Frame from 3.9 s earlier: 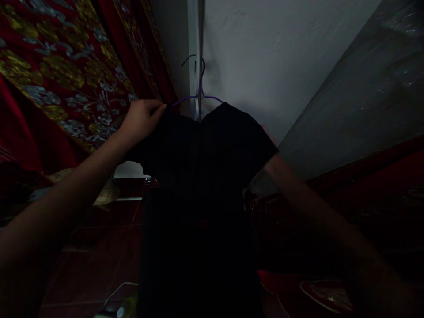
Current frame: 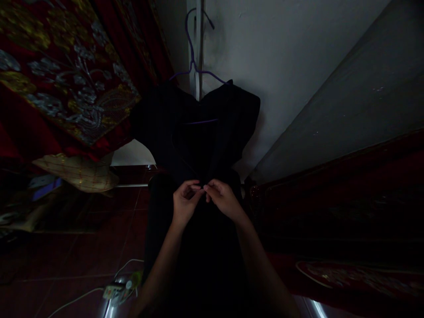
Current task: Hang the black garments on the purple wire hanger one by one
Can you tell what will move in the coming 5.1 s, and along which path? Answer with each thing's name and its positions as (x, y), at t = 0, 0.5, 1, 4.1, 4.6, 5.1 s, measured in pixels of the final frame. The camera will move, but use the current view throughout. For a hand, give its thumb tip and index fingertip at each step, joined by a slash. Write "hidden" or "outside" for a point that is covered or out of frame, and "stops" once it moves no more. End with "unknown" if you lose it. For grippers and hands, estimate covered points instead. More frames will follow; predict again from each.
black zip-up garment: (197, 157) (198, 154) (191, 144) (192, 162) (185, 161) (196, 150)
left hand: (204, 190)/(199, 183) (204, 187)/(199, 185) (202, 182)/(198, 179) (137, 130)/(131, 132) (146, 111)/(146, 107) (150, 106)/(153, 101)
right hand: (204, 185)/(206, 192) (203, 170)/(205, 181) (208, 76)/(209, 96) (209, 118)/(224, 130) (206, 123)/(217, 134) (245, 105)/(245, 95)

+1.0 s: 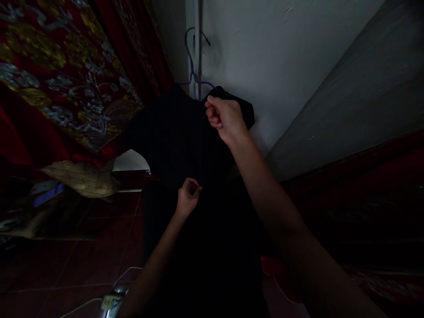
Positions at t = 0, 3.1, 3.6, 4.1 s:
black zip-up garment: (191, 150) (192, 168) (185, 167) (196, 156)
left hand: (202, 187)/(198, 184) (140, 138)/(135, 139) (149, 120)/(149, 117) (153, 115)/(156, 111)
right hand: (207, 89)/(208, 106) (208, 126)/(222, 137) (206, 131)/(216, 140) (242, 113)/(242, 104)

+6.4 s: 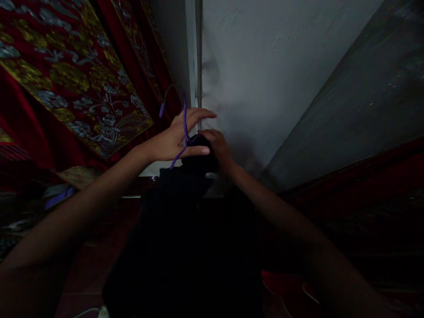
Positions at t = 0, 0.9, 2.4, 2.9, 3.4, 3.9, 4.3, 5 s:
black zip-up garment: (176, 203) (195, 161) (198, 161) (198, 160) (195, 156) (200, 162) (205, 168) (199, 198)
purple wire hanger: (186, 143) (201, 102) stops
left hand: (204, 143)/(207, 125) (173, 179)/(172, 177) (204, 192)/(204, 191) (199, 155)/(197, 140) (182, 112)/(182, 116) (153, 165)/(155, 169) (166, 168)/(167, 172) (191, 176)/(200, 174)

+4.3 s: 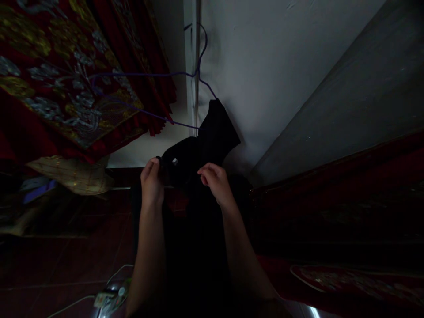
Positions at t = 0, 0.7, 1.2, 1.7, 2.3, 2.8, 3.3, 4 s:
black zip-up garment: (202, 159) (196, 191) (193, 173) (201, 167) (192, 167) (200, 155) (199, 153) (198, 152)
purple wire hanger: (197, 79) (197, 79) (197, 79) (197, 79) (204, 71) (198, 72) (198, 73) (198, 70)
left hand: (159, 159)/(159, 163) (187, 168)/(196, 165) (163, 178)/(161, 176) (148, 134)/(144, 140) (163, 99)/(171, 92) (152, 86)/(157, 86) (155, 93)/(158, 93) (149, 92)/(156, 93)
right hand: (200, 170)/(199, 175) (191, 162)/(191, 163) (210, 127)/(212, 134) (230, 126)/(232, 133) (234, 127)/(226, 120) unknown

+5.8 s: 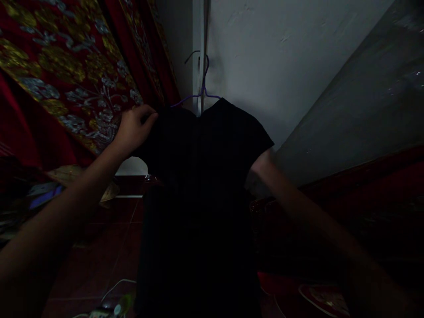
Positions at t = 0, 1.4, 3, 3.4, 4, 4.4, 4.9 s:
black zip-up garment: (200, 159) (224, 150) (193, 147) (201, 165) (189, 162) (195, 165) (204, 163)
purple wire hanger: (204, 96) (238, 69) (200, 63) (199, 100) stops
left hand: (158, 113)/(158, 116) (201, 90)/(200, 91) (118, 143)/(146, 145) (168, 178)/(165, 178) (165, 196)/(165, 191) (162, 186)/(142, 179) (202, 197)/(206, 193)

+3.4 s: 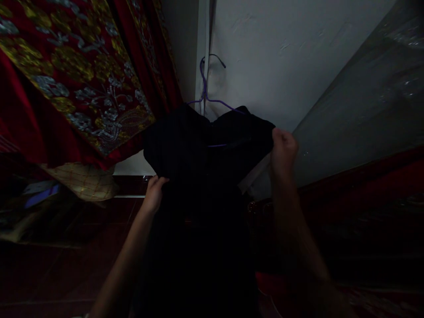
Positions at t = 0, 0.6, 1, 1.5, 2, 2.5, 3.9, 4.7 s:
black zip-up garment: (202, 165) (190, 163) (196, 165) (205, 164) (206, 164) (198, 162) (202, 168) (197, 200)
left hand: (170, 178)/(166, 178) (166, 195)/(166, 191) (163, 185)/(144, 178) (203, 197)/(207, 193) (204, 196)/(208, 196) (207, 193)/(210, 194) (146, 170)/(149, 176) (193, 179)/(199, 179)
right hand: (277, 130)/(275, 137) (198, 172)/(201, 183) (202, 188)/(205, 199) (203, 189)/(204, 199) (206, 195)/(208, 197) (210, 145)/(218, 148) (205, 177)/(210, 184) (191, 206)/(193, 204)

